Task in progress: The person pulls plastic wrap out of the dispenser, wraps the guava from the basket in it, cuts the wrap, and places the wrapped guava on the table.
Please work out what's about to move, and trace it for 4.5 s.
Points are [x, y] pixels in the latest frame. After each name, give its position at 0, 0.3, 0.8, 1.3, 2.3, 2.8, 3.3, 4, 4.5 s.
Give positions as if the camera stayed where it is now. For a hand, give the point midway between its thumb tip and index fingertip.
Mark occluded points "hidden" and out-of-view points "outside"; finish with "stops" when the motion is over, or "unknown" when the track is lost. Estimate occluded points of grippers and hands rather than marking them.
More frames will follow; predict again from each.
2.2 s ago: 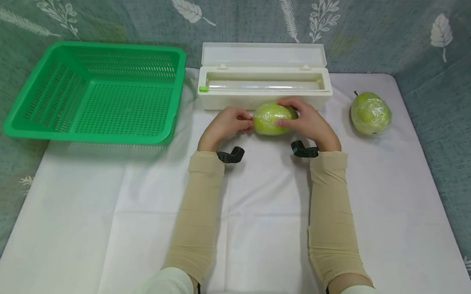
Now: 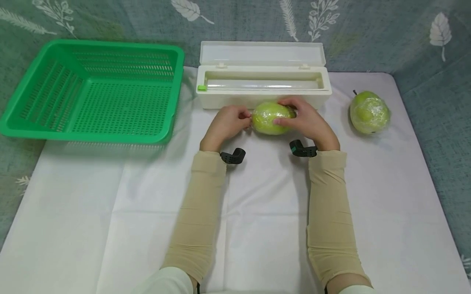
left hand: [243, 121] [242, 119] [242, 118] [242, 117] [242, 119] [241, 123] [241, 122] [247, 110] unknown

